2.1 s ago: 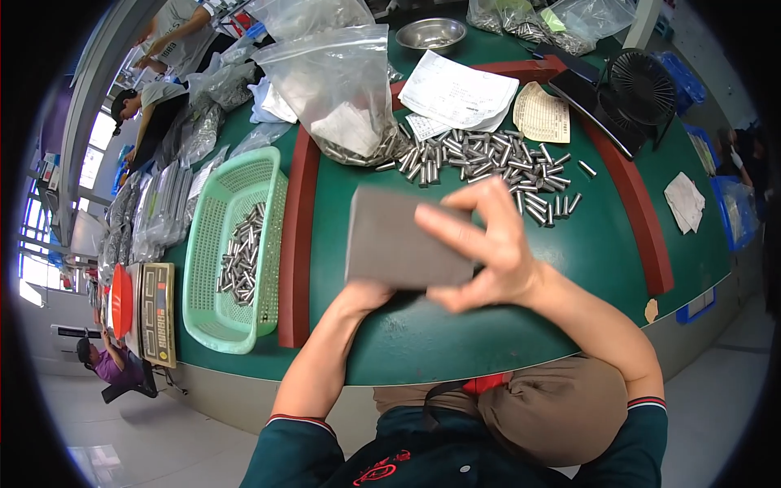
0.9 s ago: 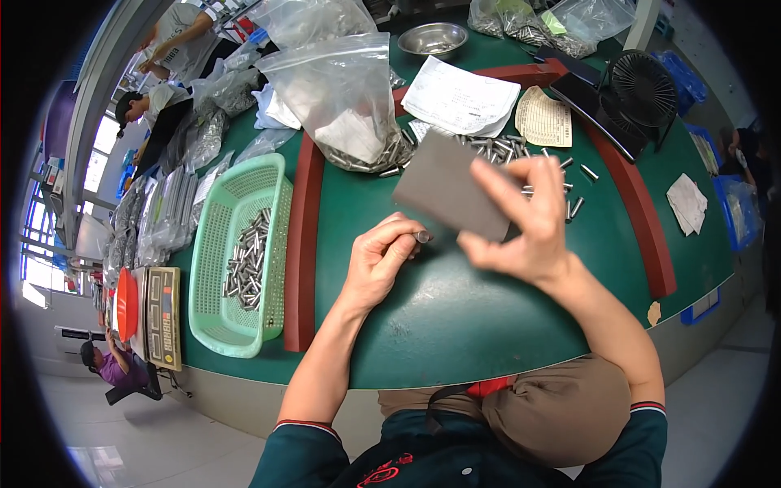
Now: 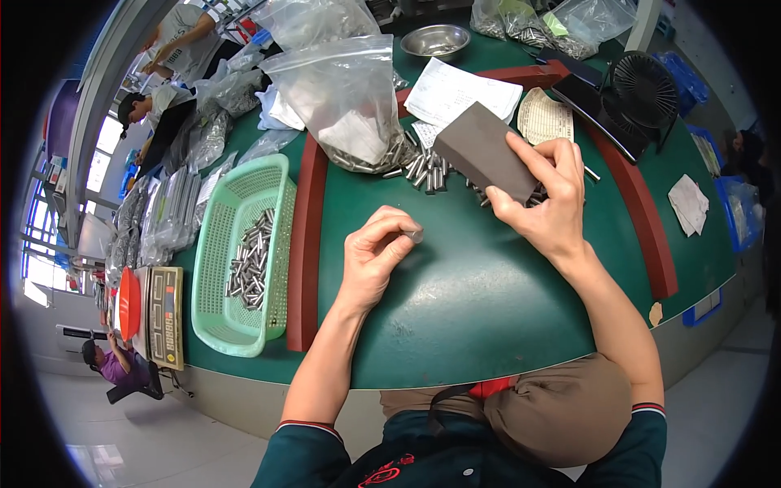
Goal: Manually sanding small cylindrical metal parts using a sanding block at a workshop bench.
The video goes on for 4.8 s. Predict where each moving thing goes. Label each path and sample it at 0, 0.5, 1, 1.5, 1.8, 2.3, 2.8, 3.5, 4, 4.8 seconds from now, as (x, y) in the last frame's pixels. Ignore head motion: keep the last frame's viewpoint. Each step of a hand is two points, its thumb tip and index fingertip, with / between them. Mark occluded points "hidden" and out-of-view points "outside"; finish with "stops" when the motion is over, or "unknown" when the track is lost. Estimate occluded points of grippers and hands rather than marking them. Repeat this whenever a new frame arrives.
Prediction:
dark gray sanding block: (488, 154) (495, 152) (505, 141) (530, 126) (529, 128) (522, 131) (521, 132) (515, 143) (497, 162) (468, 192)
small cylindrical metal pin: (414, 234) (417, 238) (397, 230) hidden hidden hidden hidden hidden hidden hidden
small cylindrical metal pin: hidden hidden hidden hidden hidden hidden (431, 178) (417, 212) (414, 212) (403, 214)
left hand: (412, 242)/(415, 230) (419, 245)/(420, 232) (395, 234)/(396, 225) (319, 213)/(302, 197) (416, 218)/(410, 208) (426, 198)/(425, 177) (431, 190)/(429, 166) (414, 227)/(404, 193) (405, 224)/(408, 194) (403, 221)/(399, 195)
right hand: (488, 199)/(503, 143) (498, 190)/(516, 139) (510, 180)/(529, 130) (530, 161)/(553, 117) (531, 161)/(551, 117) (523, 168)/(546, 121) (520, 167)/(544, 121) (522, 181)/(537, 129) unknown

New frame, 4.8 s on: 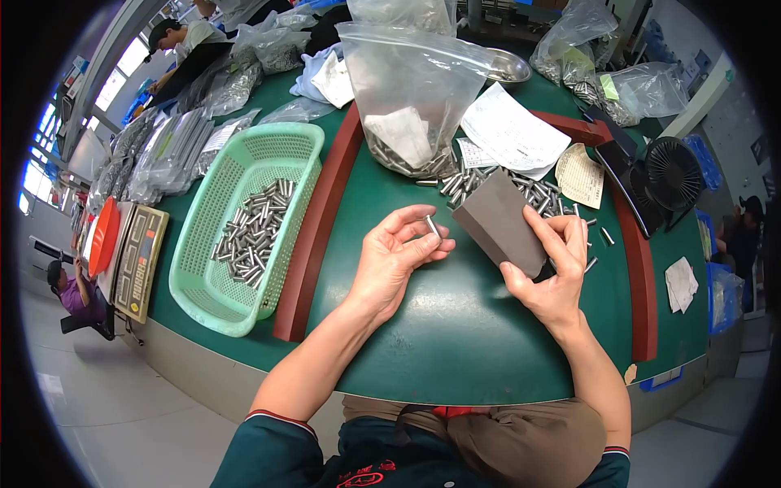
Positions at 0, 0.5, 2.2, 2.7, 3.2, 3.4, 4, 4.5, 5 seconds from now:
dark gray sanding block: (502, 226) (468, 253) (511, 218) (472, 243) (469, 245) (473, 241) (523, 214) stops
left hand: (432, 236)/(431, 208) (435, 248)/(430, 207) (440, 238)/(437, 210) (433, 244)/(428, 205) (431, 246)/(428, 205) (431, 246)/(425, 205) (440, 242)/(438, 211) (438, 240)/(437, 208) (440, 240)/(446, 229)
right hand: (503, 270)/(524, 211) (477, 300)/(492, 233) (510, 261)/(533, 210) (475, 296)/(492, 230) (474, 300)/(490, 235) (473, 299)/(492, 232) (516, 253)/(542, 204) stops

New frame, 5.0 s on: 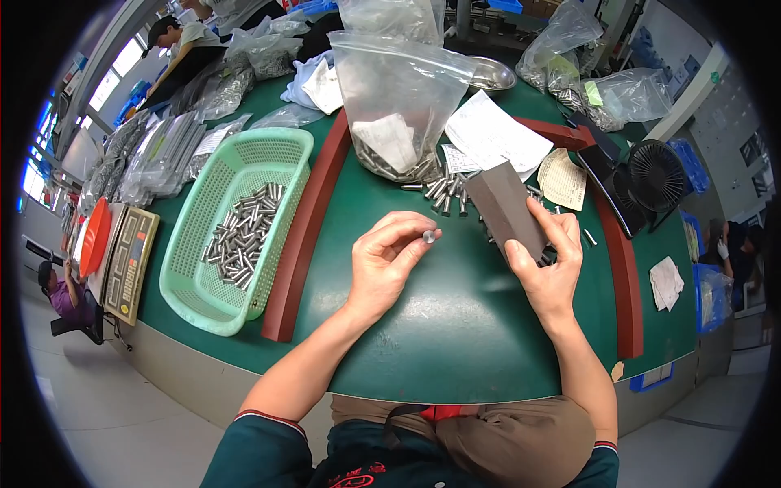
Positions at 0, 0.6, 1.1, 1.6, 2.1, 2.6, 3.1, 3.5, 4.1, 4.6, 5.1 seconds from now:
dark gray sanding block: (506, 212) (449, 262) (504, 212) (449, 261) (495, 215) (516, 205) (527, 199) (535, 194) (550, 193) (551, 192) (578, 182)
left hand: (423, 241)/(430, 230) (422, 245)/(425, 229) (424, 245)/(424, 233) (425, 250)/(426, 233) (429, 258)/(431, 243) (422, 243)/(430, 222) (422, 245)/(432, 226) (415, 238)/(424, 231) (406, 230)/(424, 233) (258, 192)/(285, 172) (410, 221)/(409, 217)
right hand: (503, 249)/(527, 205) (465, 299)/(476, 237) (498, 250)/(524, 206) (463, 304)/(469, 242) (487, 262)/(509, 208) (508, 242)/(536, 198) unknown

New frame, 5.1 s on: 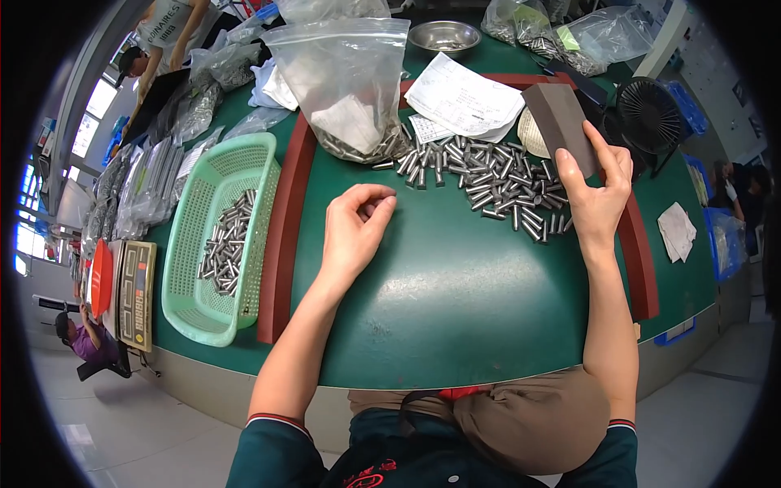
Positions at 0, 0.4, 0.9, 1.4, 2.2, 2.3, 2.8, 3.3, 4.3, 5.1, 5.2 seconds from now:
dark gray sanding block: (560, 131) (558, 133) (548, 138) (493, 172) (447, 235) (459, 209) (497, 172) (491, 176) (494, 173) (484, 188) (460, 217)
small cylindrical metal pin: hidden (398, 184) (410, 199) (405, 214) (399, 218) (404, 223) (411, 220) (393, 205) (391, 202) (409, 225) (400, 222)
left hand: (387, 201)/(386, 197) (406, 188)/(395, 184) (395, 202)/(396, 192) (386, 215)/(388, 202) (392, 226)/(395, 215) (394, 228)/(397, 216) (393, 226)/(394, 210) (370, 209)/(374, 207) (371, 209)/(390, 202) (391, 212)/(402, 223) (390, 211)/(401, 222)
right hand: (555, 158)/(579, 127) (550, 159)/(578, 128) (541, 168)/(567, 131) (503, 216)/(511, 154) (477, 269)/(465, 201) (479, 265)/(468, 198) (507, 216)/(518, 156) (505, 222)/(513, 157) (502, 217)/(515, 155) (491, 242)/(488, 175) (483, 261)/(474, 194)

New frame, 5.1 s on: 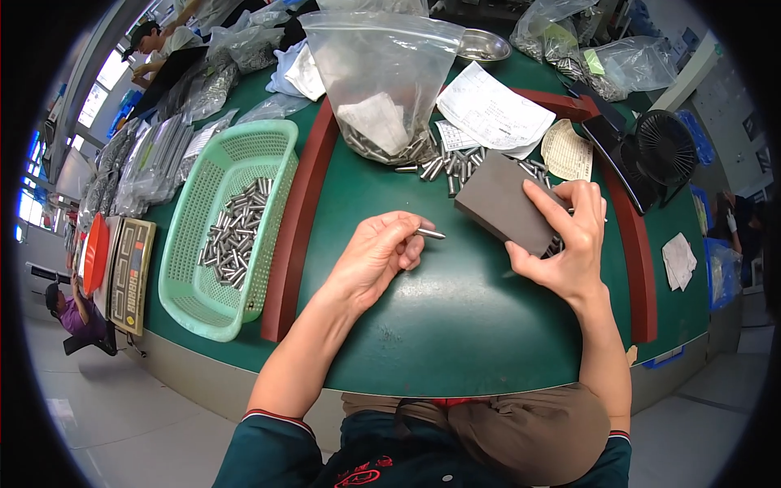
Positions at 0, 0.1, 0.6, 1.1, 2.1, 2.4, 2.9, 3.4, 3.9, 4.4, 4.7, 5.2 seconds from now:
dark gray sanding block: (509, 204) (484, 230) (482, 234) (474, 235) (508, 195) (501, 199) (482, 209) (445, 238) (460, 201) (489, 187) (475, 189) (495, 174)
small cylindrical metal pin: (430, 233) (420, 229) (419, 231) (413, 224) (423, 235) (424, 236) hidden hidden hidden (431, 236) (434, 239) (440, 242)
right hand: (509, 257)/(516, 192) (501, 275)/(502, 210) (497, 275)/(500, 213) (488, 282)/(494, 214) (506, 242)/(528, 185) (492, 254)/(512, 191) (483, 255)/(504, 192) (465, 269)/(480, 201) (463, 246)/(491, 188) (483, 232)/(514, 177) (467, 249)/(489, 183) (484, 220)/(520, 168)

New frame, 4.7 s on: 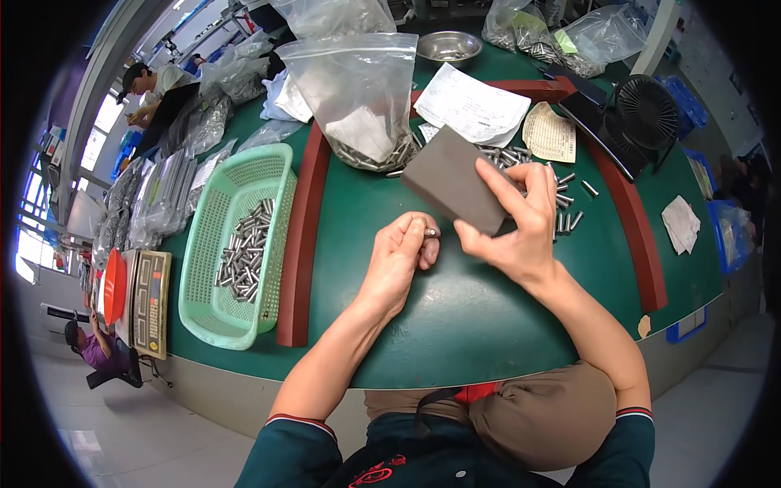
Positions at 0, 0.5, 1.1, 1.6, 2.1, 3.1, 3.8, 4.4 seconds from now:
dark gray sanding block: (458, 181) (476, 164) (487, 166) (521, 152) (521, 153) (515, 158) (506, 164) (504, 164)
small cylindrical metal pin: (431, 233) (436, 235) (423, 226) (431, 225) (421, 220) (409, 218) stops
left hand: (415, 220)/(428, 226) (426, 217)/(439, 234) (415, 213)/(428, 227) (407, 218)/(421, 220) (404, 219)/(426, 216) (393, 215)/(400, 217) (389, 207)/(400, 218) (388, 204)/(398, 219)
right hand: (460, 237)/(468, 172) (473, 208)/(498, 155) (486, 205)/(510, 155) (519, 187)/(543, 143) (519, 187)/(541, 143) (512, 193)/(535, 148) (505, 198)/(526, 152) (503, 200)/(524, 153)

